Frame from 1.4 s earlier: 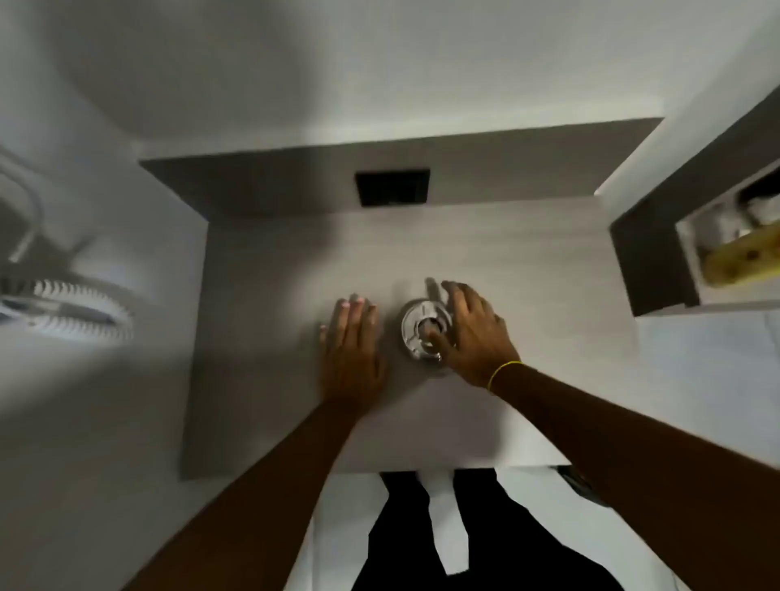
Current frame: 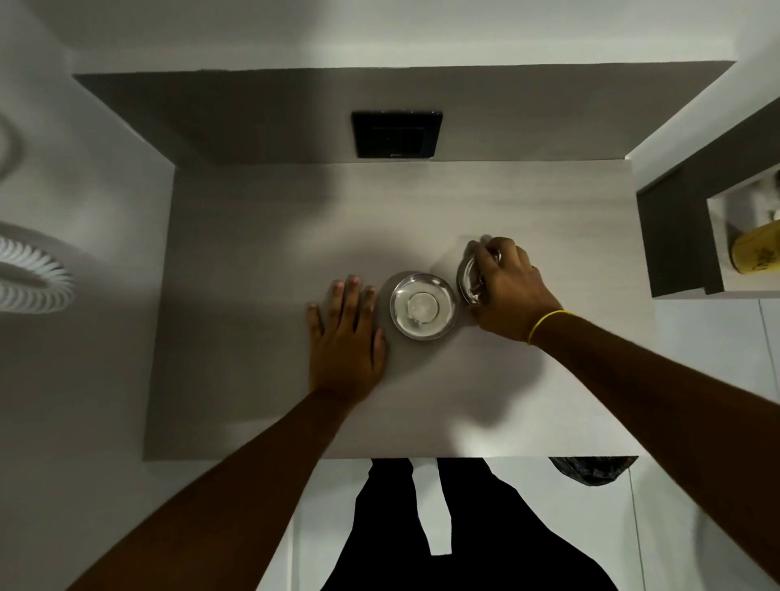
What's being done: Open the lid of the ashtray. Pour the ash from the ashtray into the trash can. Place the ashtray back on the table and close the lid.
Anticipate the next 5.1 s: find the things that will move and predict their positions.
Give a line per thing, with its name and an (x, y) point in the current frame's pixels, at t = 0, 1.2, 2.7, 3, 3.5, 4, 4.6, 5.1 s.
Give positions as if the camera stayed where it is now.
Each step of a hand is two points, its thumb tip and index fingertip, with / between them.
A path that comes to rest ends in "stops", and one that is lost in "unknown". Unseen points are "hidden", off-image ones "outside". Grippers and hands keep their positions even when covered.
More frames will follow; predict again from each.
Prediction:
round steel ashtray bowl: (422, 306) (589, 326) (616, 434) (611, 434) (617, 438) (700, 460) (496, 329) (428, 305)
left hand: (377, 330)/(366, 289) (589, 417)/(595, 383) (614, 430)/(608, 385) (611, 432)/(609, 388) (593, 426)/(612, 389) (596, 425)/(620, 390) (435, 346)/(419, 316) (393, 338)/(374, 297)
right hand: (470, 313)/(480, 244) (602, 351)/(625, 331) (616, 449)/(625, 419) (612, 446)/(615, 421) (614, 447)/(638, 432) (694, 481)/(719, 492) (508, 344)/(533, 343) (448, 311)/(466, 307)

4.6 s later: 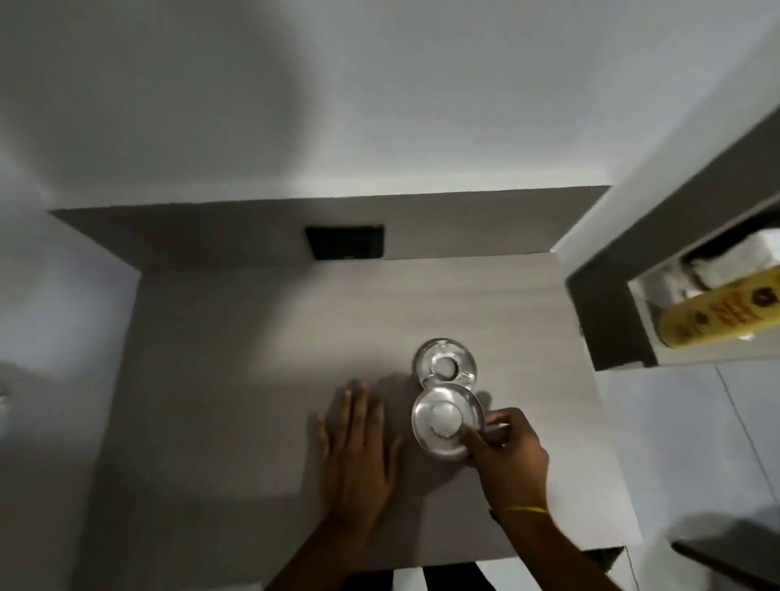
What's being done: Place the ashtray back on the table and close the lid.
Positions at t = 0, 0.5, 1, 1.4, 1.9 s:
steel ashtray lid with center hole: (445, 366) (445, 366) (436, 371) (423, 384) (373, 403)
round steel ashtray bowl: (446, 420) (381, 398) (380, 399) (380, 399) hidden
left hand: (392, 440)/(376, 407) (350, 433)/(330, 391) stops
right hand: (461, 434)/(484, 432) (403, 402)/(419, 397) (425, 408)/(411, 348) (394, 413)/(406, 353) (358, 438)/(351, 377)

